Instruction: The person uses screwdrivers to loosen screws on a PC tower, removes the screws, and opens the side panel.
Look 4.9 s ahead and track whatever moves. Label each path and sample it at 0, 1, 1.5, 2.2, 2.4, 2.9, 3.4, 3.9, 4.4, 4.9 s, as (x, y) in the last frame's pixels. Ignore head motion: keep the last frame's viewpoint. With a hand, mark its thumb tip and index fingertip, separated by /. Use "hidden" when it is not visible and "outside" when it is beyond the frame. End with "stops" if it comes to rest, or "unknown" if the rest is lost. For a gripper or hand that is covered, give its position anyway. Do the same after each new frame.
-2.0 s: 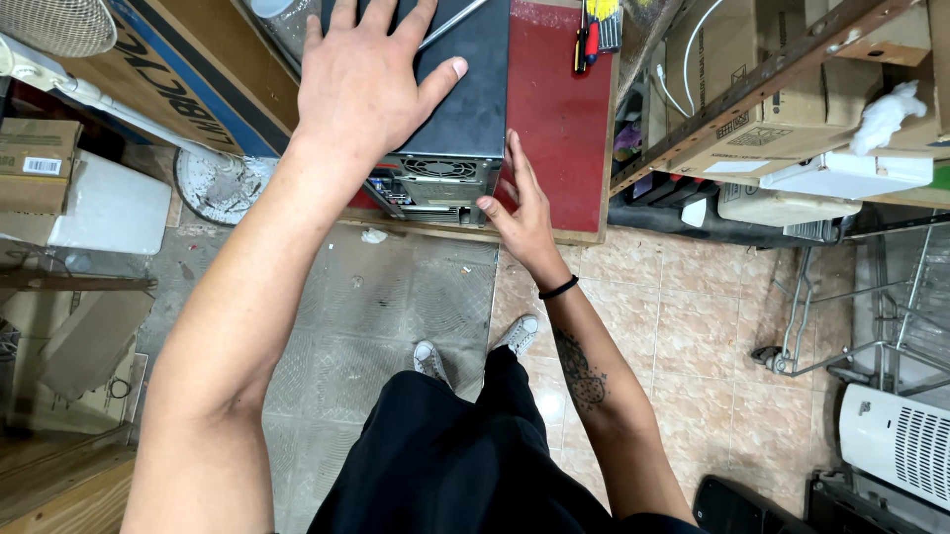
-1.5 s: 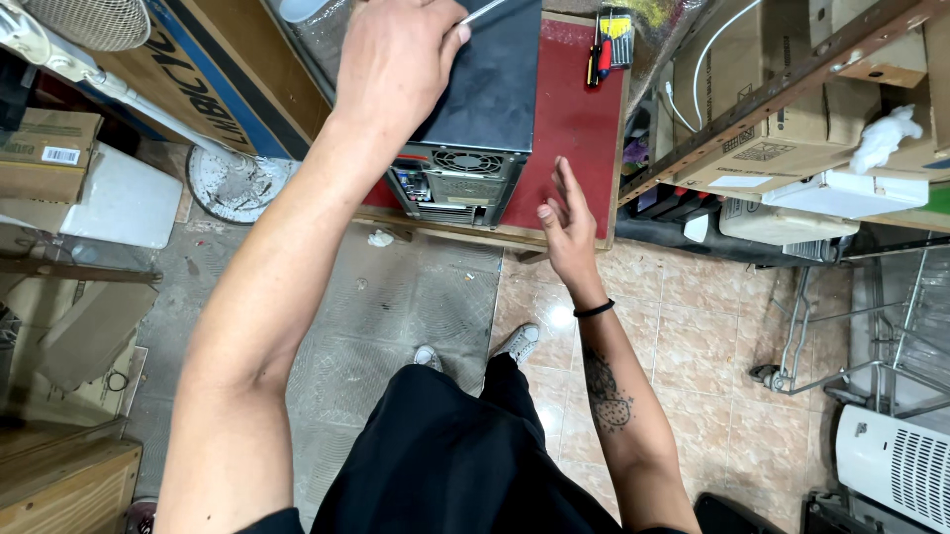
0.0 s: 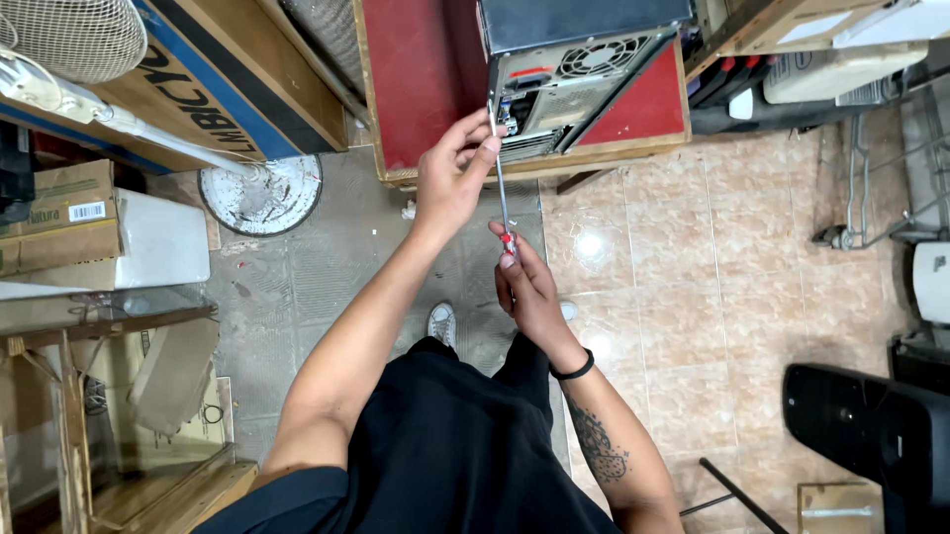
left hand: (495, 139)/(489, 110) (508, 129)/(511, 101) (506, 129)/(510, 102) (509, 124)/(521, 101) (507, 118)/(524, 97) stops
right hand: (507, 256)/(494, 224) (511, 250)/(497, 221) (506, 250)/(492, 219) (497, 257)/(488, 225) (498, 254)/(508, 229) (494, 256)/(514, 229) (495, 258)/(510, 245) (491, 259)/(515, 236) (506, 263)/(523, 231) (519, 260)/(506, 228)

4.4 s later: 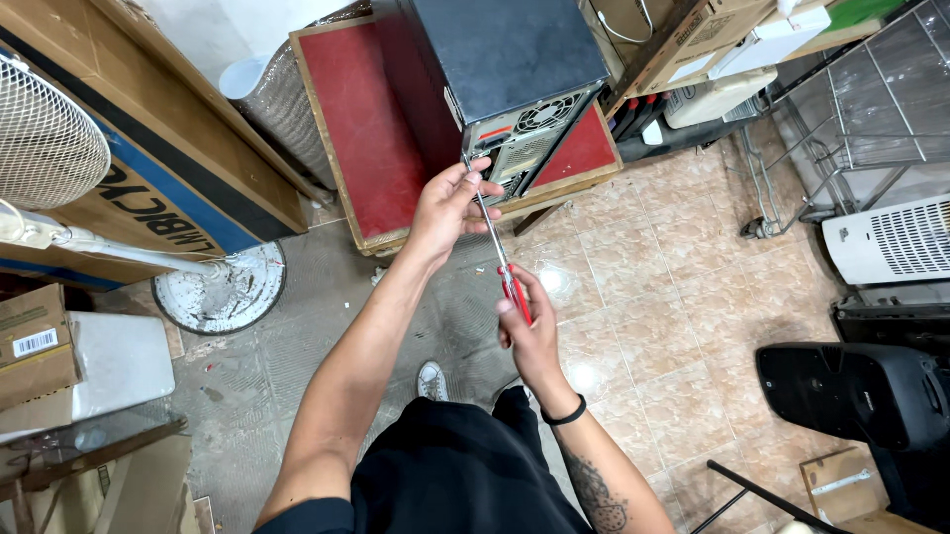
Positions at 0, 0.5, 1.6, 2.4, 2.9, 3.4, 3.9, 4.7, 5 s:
long red-handled screwdriver: (497, 249) (492, 256) (493, 256) (494, 254) (496, 252) (497, 248) (501, 264) (506, 274) (497, 280)
small screw: hidden hidden hidden hidden hidden hidden (466, 165) (464, 171) (445, 214)
left hand: (475, 175)/(486, 160) (474, 173)/(485, 159) (469, 170)/(484, 159) (469, 167)/(485, 156) (465, 159)/(484, 162) (461, 159)/(477, 155) (460, 158)/(469, 162) (454, 166)/(462, 163) (439, 213)/(433, 205)
right hand: (498, 302)/(506, 271) (509, 297)/(490, 271) (504, 300)/(491, 275) (505, 297)/(492, 268) (505, 297)/(515, 265) (508, 292)/(514, 264) (515, 309)/(521, 281) (523, 322)/(525, 292) (525, 318)/(512, 299)

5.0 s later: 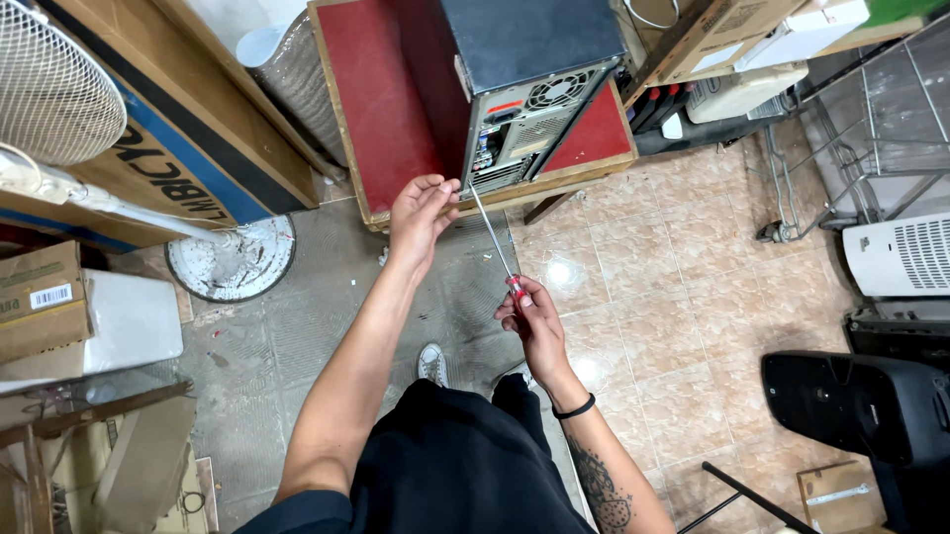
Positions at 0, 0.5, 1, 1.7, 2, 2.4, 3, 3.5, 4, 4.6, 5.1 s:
long red-handled screwdriver: (502, 258) (483, 290) (493, 299) (485, 280) (498, 253) (486, 262) (477, 270) (526, 272) (574, 204) (563, 151) (566, 161)
small screw: (453, 187) (388, 240) (379, 207) (380, 204) (380, 204) (380, 204) (380, 204) (380, 204) (380, 204) (380, 204) hidden
left hand: (447, 186)/(441, 178) (395, 237)/(394, 231) (385, 208)/(388, 204) (438, 225)/(436, 209) (495, 201)/(489, 168) (483, 222)/(480, 197) (477, 236)/(466, 212) (484, 254)/(491, 248) (379, 401)/(372, 400) (450, 370)/(444, 367) (485, 162)/(414, 121)
right hand: (527, 298)/(515, 278) (488, 318)/(486, 308) (496, 329)/(493, 321) (495, 310)/(487, 289) (508, 288)/(499, 261) (495, 294)/(488, 273) (482, 295)/(472, 284) (525, 298)/(510, 294) (576, 225)/(576, 222) (556, 162)/(565, 155) (633, 0)/outside

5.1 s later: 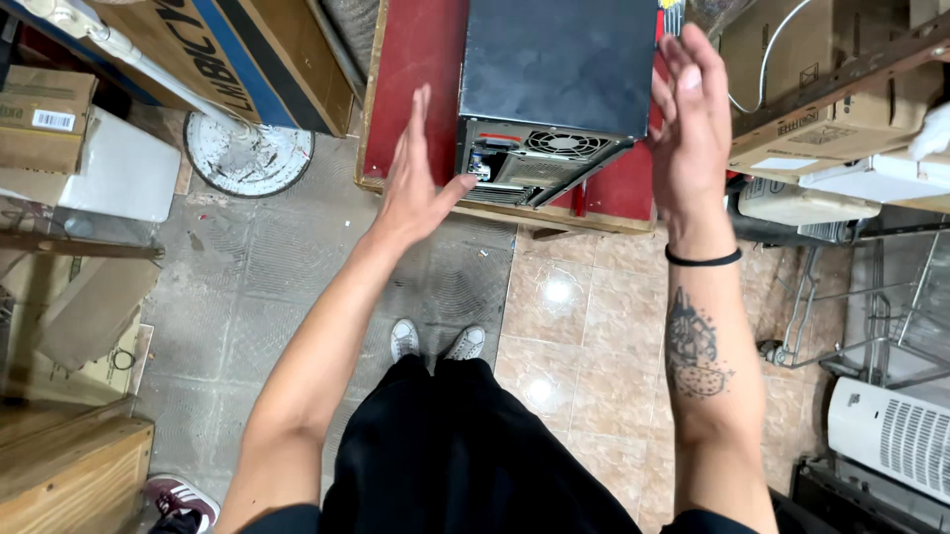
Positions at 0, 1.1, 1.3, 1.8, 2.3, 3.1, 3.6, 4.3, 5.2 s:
black PC tower: (552, 89) (553, 99) (553, 95) (549, 93) (543, 115) (539, 121) (542, 119) (547, 114) (550, 104)
dusty vented side panel: hidden (472, 67) (477, 59) (468, 48) (481, 99) (471, 110) (475, 103) (472, 91) (472, 70)
left hand: (474, 176)/(422, 104) (517, 144)/(458, 39) (526, 132)/(466, 45) (501, 136)/(460, 65) (491, 202)/(454, 124) (489, 187)/(453, 119) (502, 175)/(462, 117) (482, 175)/(462, 120) (510, 140)/(467, 54)
right hand: (680, 77)/(676, 41) (614, 61)/(640, 10) (617, 61)/(650, 8) (618, 56)/(651, 6) (612, 61)/(621, 41) (612, 53)/(617, 58) (612, 55)/(619, 43) (620, 53)/(627, 45) (619, 58)/(631, 19)

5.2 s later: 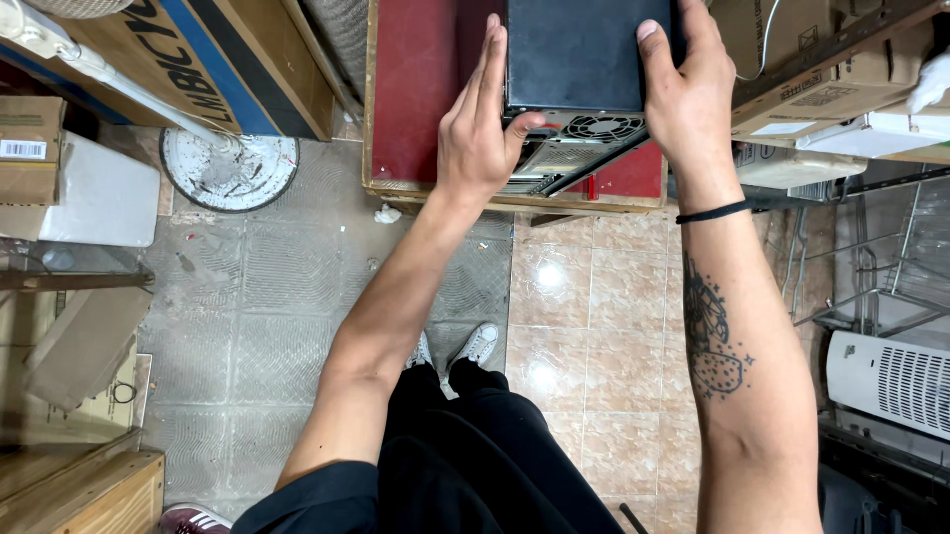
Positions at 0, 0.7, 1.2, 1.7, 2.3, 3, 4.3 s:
black PC tower: (576, 82) (570, 84) (570, 74) (570, 74) (570, 74) (570, 74) (564, 53)
dusty vented side panel: (497, 52) (447, 77) (416, 86) (369, 62) (347, 57) (361, 59) (284, 7)
left hand: (543, 122)/(496, 35) (460, 89)/(426, 29) (416, 91)/(372, 14) (340, 113)/(336, 36) (288, 122)/(282, 55) (290, 121)/(305, 67) (218, 88)/(232, 40)
right hand: (652, 27)/outside (652, 23)/outside (585, 170)/(586, 153) (457, 220)/(452, 220) (466, 182)/(474, 192) (808, 82)/(789, 91) (632, 35)/(638, 28)

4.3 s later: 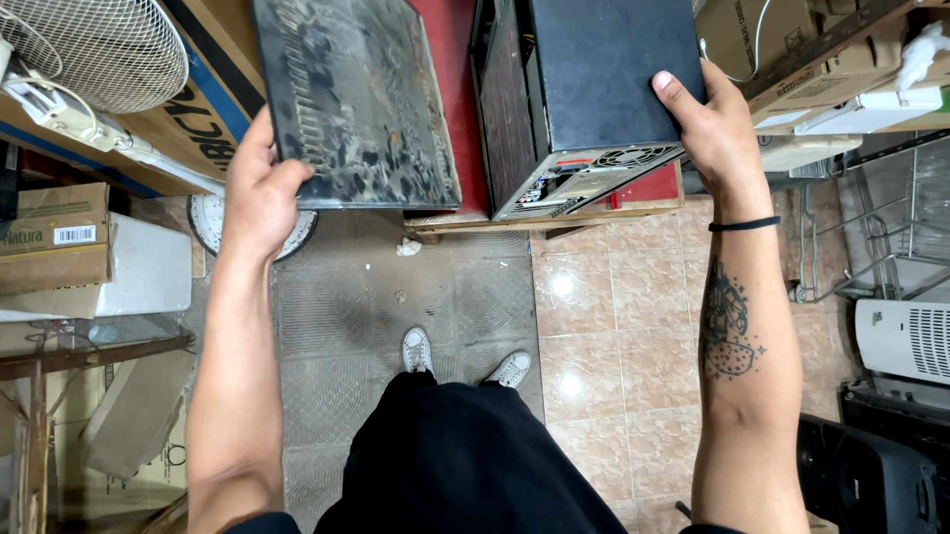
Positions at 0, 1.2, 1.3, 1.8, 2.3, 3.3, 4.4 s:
black PC tower: (594, 96) (600, 122) (601, 122) (590, 148) stops
dusty vented side panel: (359, 96) (309, 144) (301, 144) (283, 193) (479, 223) (784, 271) (651, 235)
left hand: (308, 171)/(318, 130) (229, 257)/(224, 204) (224, 264)/(215, 207) (171, 395)/(155, 368) unknown
right hand: (659, 78)/(658, 68) (708, 98)/(678, 96) (716, 102)/(689, 111) (728, 134)/(682, 121) (669, 139)/(629, 129) (840, 342)/(842, 325) (740, 268)/(728, 274)

